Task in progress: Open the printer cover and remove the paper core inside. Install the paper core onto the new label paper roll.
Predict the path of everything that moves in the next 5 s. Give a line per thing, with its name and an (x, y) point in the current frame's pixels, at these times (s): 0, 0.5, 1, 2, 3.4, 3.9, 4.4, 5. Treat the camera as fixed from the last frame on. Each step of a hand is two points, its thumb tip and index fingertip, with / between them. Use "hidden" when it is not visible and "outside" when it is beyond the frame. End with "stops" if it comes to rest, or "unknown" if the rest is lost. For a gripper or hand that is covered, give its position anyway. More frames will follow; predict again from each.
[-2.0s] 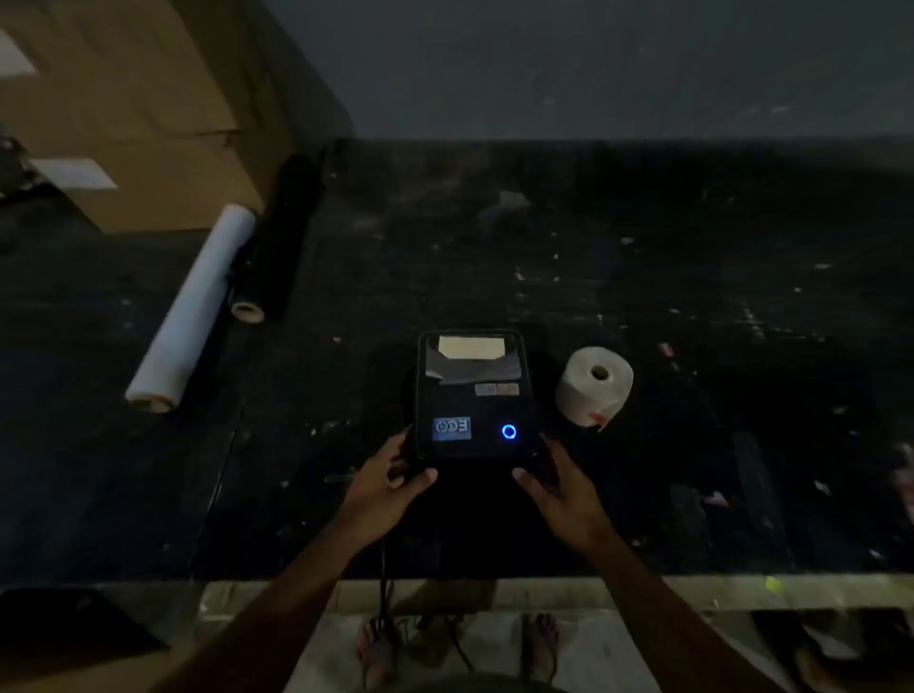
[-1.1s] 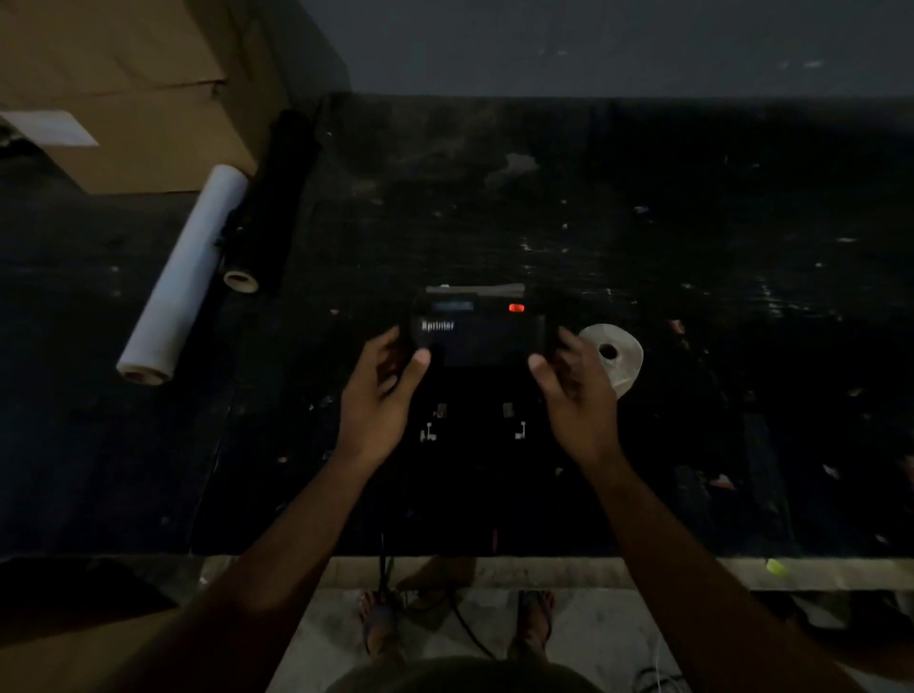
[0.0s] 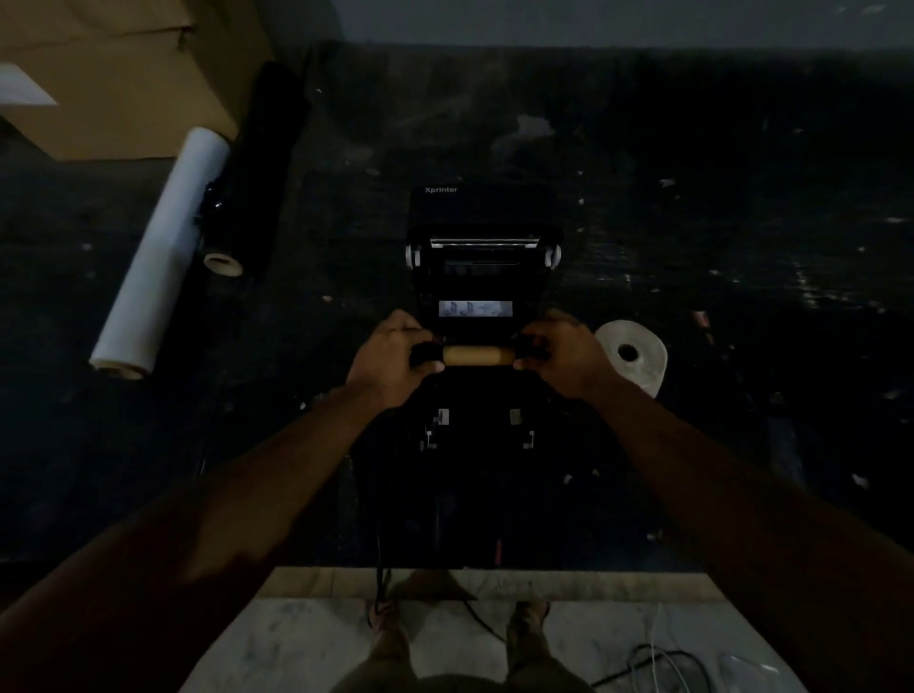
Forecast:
brown cardboard core: (477, 356) (490, 397) (523, 423) (608, 449) (617, 463) stops
white label paper roll: (631, 359) (631, 359) (631, 359) (631, 359) (642, 360) (627, 366) (653, 377) (592, 398)
black plastic spindle: (526, 353) (556, 398) (597, 431) (680, 496) (705, 500) (703, 499) hidden hidden
black roll guide plate: (517, 351) (535, 393) (643, 450) hidden hidden hidden hidden hidden
black roll guide plate: (438, 351) (445, 388) (472, 415) (571, 417) hidden hidden hidden hidden
small orange tape piece: (623, 404) (623, 404) (623, 404) (623, 404) hidden (610, 398) (639, 383) (635, 423)
left hand: (438, 368)/(433, 345) (453, 401)/(447, 382) (484, 420)/(472, 402) (576, 426)/(576, 411) (680, 401)/(632, 356) (636, 398)/(620, 360) (662, 369)/(630, 367) (583, 390)/(564, 400)
right hand: (518, 365)/(519, 340) (537, 397)/(551, 387) (639, 459)/(648, 452) (735, 536)/(728, 511) (684, 494)/(698, 481) (683, 494)/(698, 483) (715, 422)/(731, 410) (659, 474)/(657, 492)

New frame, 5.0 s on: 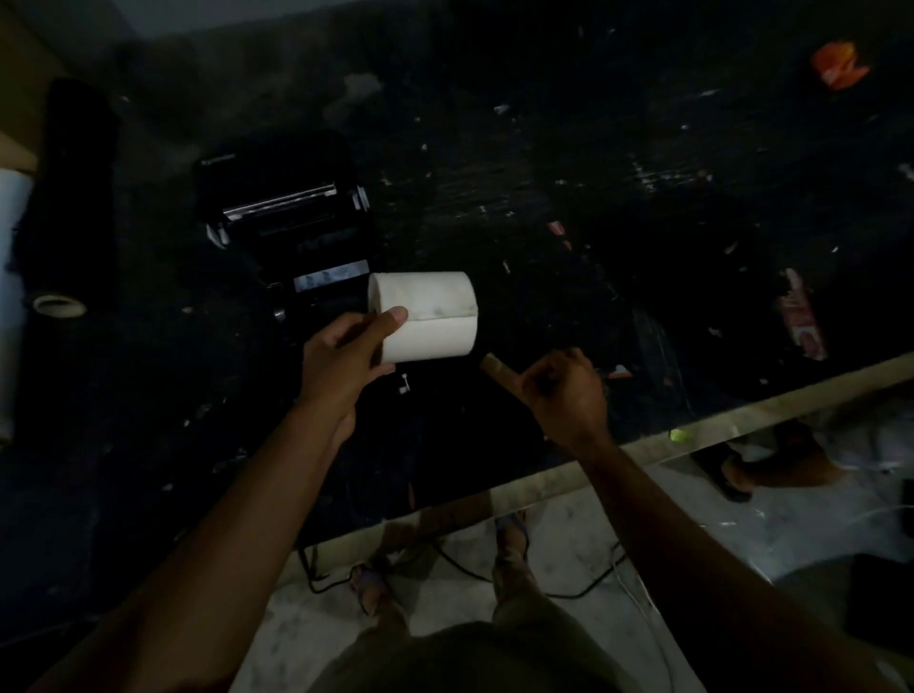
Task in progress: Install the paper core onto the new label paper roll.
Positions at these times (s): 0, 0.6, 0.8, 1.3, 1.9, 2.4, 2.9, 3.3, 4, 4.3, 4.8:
white label paper roll: (423, 316) (400, 341) (396, 343) (390, 342) (368, 360) (334, 403) (356, 394) (366, 381) (362, 380) (392, 373) (548, 329)
black plastic spindle: hidden hidden (576, 371) (564, 343) (448, 352) (392, 385) (414, 382) (423, 367) (426, 369) (460, 347) (509, 315)
black roll guide plate: hidden hidden hidden hidden hidden hidden (576, 379) (504, 354) (410, 363) (449, 367) hidden
small orange tape piece: (504, 335) (514, 371) (517, 382) hidden hidden hidden hidden hidden hidden hidden hidden
left hand: (402, 309)/(396, 326) (370, 338)/(370, 344) (363, 343)/(367, 345) (349, 348)/(359, 345) (311, 366)/(330, 354) (278, 409)/(308, 399) (299, 401)/(326, 391) (310, 392)/(334, 381) (302, 394)/(330, 382) (357, 383)/(349, 385) (440, 309)/(452, 309)
right hand: (517, 371)/(528, 389) (492, 398)/(515, 368) (560, 367)/(578, 355) (556, 341)/(560, 325) (477, 355)/(460, 323) (504, 394)/(503, 384) (566, 385)/(573, 370) (511, 365)/(524, 345) (427, 402)/(429, 371) (445, 368)/(445, 365) (606, 331)/(564, 322)

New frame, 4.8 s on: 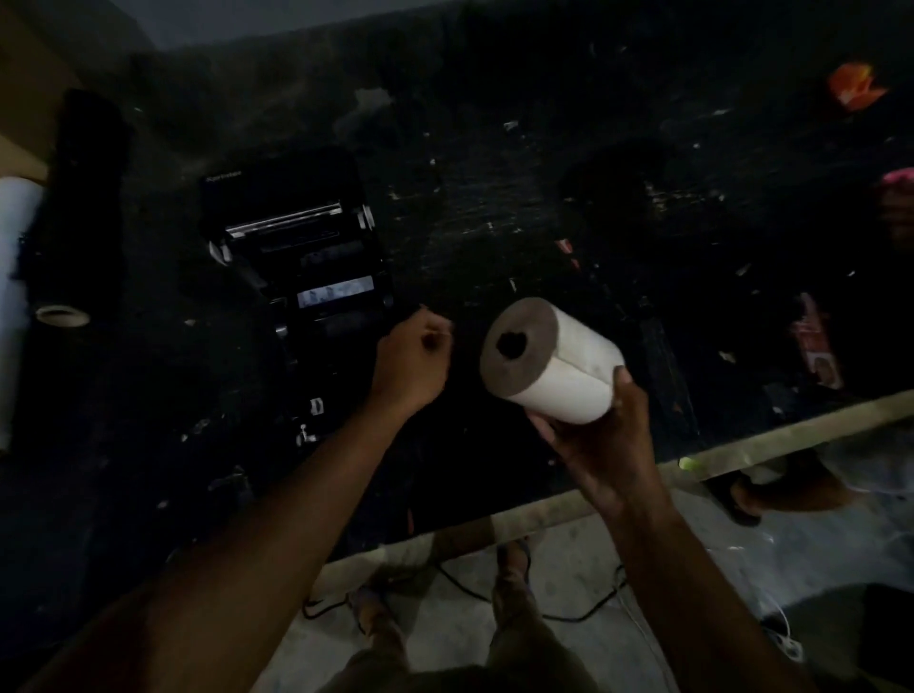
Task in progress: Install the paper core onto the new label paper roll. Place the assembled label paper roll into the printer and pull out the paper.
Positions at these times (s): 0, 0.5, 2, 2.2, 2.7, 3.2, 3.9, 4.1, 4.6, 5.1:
white label paper roll: (551, 360) (617, 377) (476, 369) (481, 370) (485, 382) (404, 396) (313, 346) (321, 329) (332, 333) (327, 334)
black plastic spindle: (511, 344) (581, 360) (435, 353) (441, 352) hidden hidden hidden hidden hidden hidden
black roll guide plate: hidden hidden hidden hidden hidden (457, 366) (362, 325) (367, 313) (374, 318) hidden
black roll guide plate: hidden (488, 355) (410, 348) (419, 356) (437, 377) (342, 398) (259, 359) (274, 340) (289, 342) hidden
left hand: (441, 336)/(453, 335) (475, 368)/(475, 351) (395, 382)/(400, 334) (412, 394)/(418, 339) (461, 412)/(454, 348) (364, 415)/(363, 395) (293, 385)/(270, 363) (301, 360)/(277, 337) (313, 361)/(288, 339) (305, 363)/(293, 360)
right hand: (611, 365)/(567, 352) (686, 395)/(636, 372) (531, 375)/(481, 370) (532, 375)/(483, 370) (538, 383)/(489, 378) (445, 388)/(463, 377) (355, 358)/(361, 320) (357, 341)/(365, 307) (365, 345)/(373, 315) (373, 350)/(372, 339)

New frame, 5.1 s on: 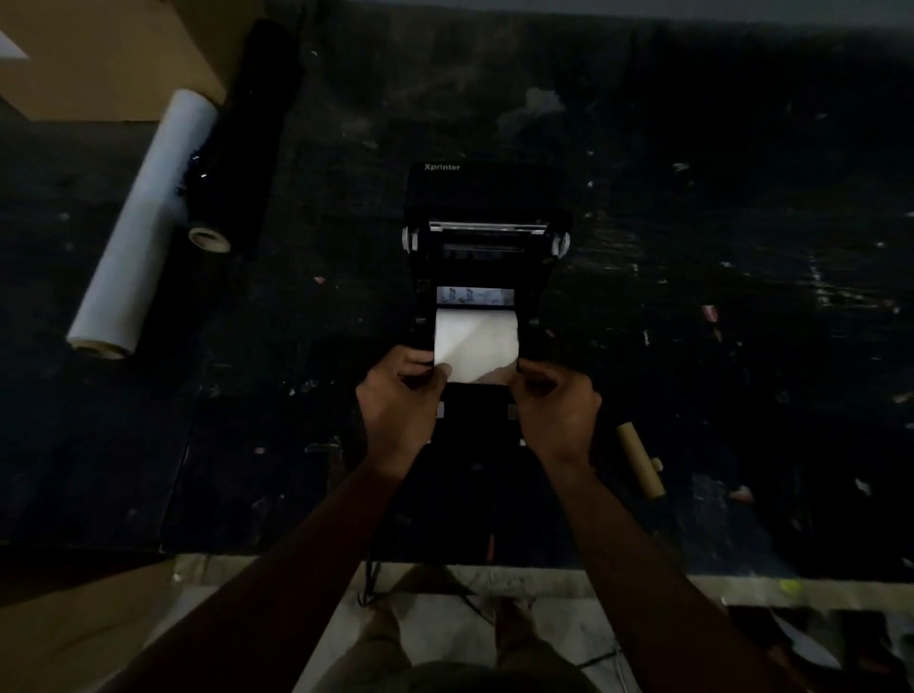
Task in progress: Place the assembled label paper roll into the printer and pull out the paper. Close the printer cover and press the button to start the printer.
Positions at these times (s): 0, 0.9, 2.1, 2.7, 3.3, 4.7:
black printer cover: (486, 229) (486, 229) (486, 229) (486, 229) (486, 229) (480, 364)
left hand: (447, 366)/(435, 359) (448, 395)/(438, 390) (457, 447)/(456, 414) (461, 440)/(463, 437) (456, 484)/(460, 482) (418, 436)/(399, 399)
right hand: (517, 374)/(517, 362) (507, 397)/(514, 394) (488, 436)/(497, 423) (491, 450)/(492, 439) (508, 494)/(499, 487) (538, 441)/(561, 396)

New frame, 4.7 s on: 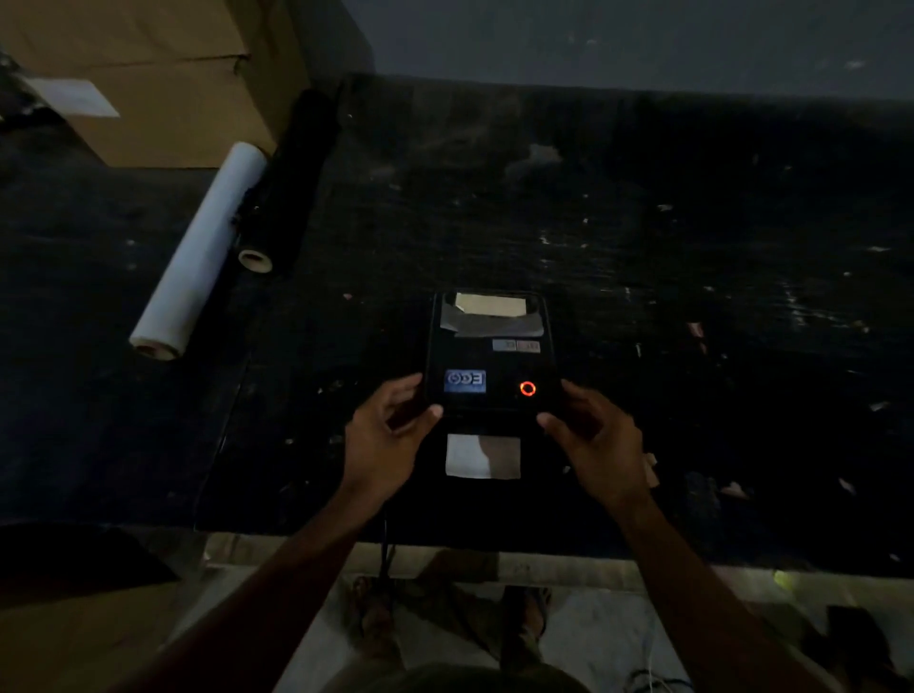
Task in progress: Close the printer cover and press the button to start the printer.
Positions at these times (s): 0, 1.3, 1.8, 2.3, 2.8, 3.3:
left hand: (436, 411)/(420, 381) (437, 432)/(422, 389) stops
right hand: (540, 419)/(560, 381) (533, 442)/(554, 398) stops

